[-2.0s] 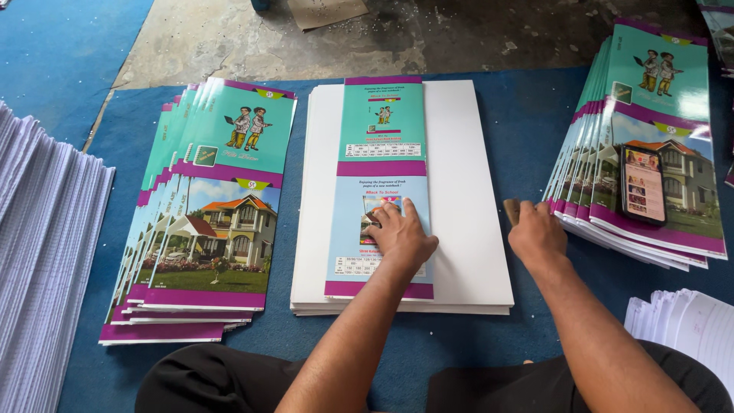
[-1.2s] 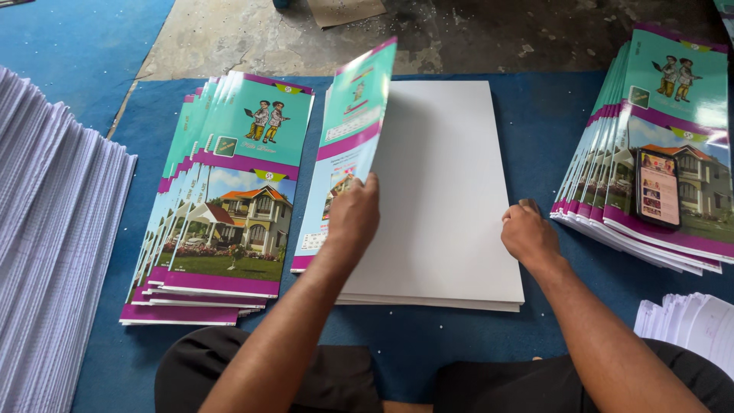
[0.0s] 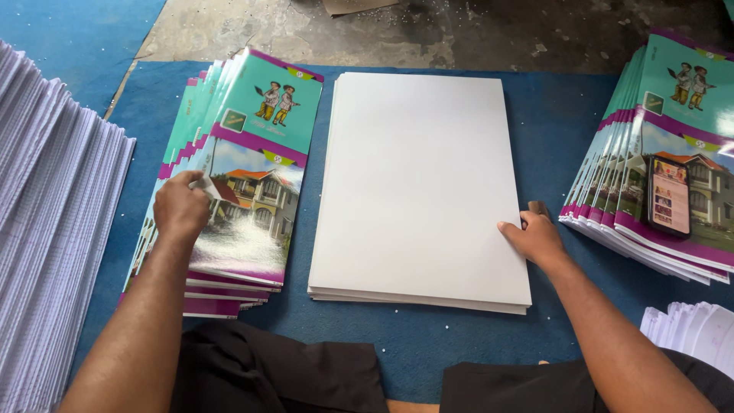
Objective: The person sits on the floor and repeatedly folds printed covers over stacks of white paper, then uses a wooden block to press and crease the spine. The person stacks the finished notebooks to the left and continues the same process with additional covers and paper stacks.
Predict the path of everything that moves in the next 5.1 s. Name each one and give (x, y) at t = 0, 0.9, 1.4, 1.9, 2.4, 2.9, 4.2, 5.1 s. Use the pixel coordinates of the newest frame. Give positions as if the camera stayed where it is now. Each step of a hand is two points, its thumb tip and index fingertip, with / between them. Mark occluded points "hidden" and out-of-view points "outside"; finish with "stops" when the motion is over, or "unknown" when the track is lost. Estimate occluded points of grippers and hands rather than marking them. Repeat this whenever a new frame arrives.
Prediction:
printed notebook cover: (420, 184) (422, 181) (424, 177) (438, 183) (448, 184) (446, 180) (411, 169) (413, 174)
left hand: (196, 191)/(199, 171) (309, 202)/(301, 188) (332, 200)/(314, 192) (353, 212)/(342, 198) (367, 218)/(354, 200) (366, 210)/(366, 189) (375, 191)/(378, 196) (378, 205)/(354, 190)
right hand: (500, 225)/(517, 225) (501, 219)/(522, 208) (514, 209)/(515, 198) (538, 195)/(543, 180) (516, 178)/(525, 155) (469, 184)/(468, 153) (406, 170)/(424, 140) (404, 183)/(425, 149)

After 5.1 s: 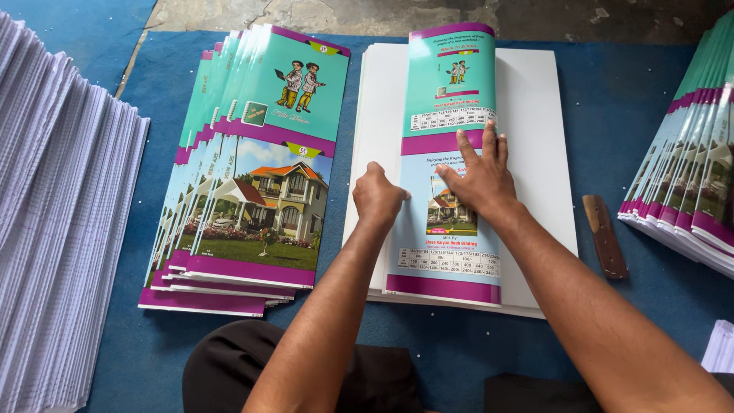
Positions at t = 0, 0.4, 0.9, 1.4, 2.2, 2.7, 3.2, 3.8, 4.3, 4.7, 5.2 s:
brown wooden block: (604, 236) (604, 236) (604, 236) (604, 236) (604, 236) (604, 236) (604, 236) (597, 218) (590, 204) (509, 189) (496, 191)
left hand: (408, 195)/(381, 177) (406, 193)/(381, 174) (401, 192)/(387, 173) (391, 189)/(392, 165) (419, 196)/(415, 178) (431, 181)/(428, 154) (434, 217)/(423, 153) stops
right hand: (437, 170)/(461, 132) (436, 171)/(460, 133) (433, 173)/(458, 136) (433, 174)/(456, 136) (431, 177)/(451, 140) (432, 176)/(452, 143) (468, 160)/(473, 141) (578, 219)/(582, 218) (584, 210)/(590, 207) (509, 194)/(486, 168) (499, 204)/(467, 182)

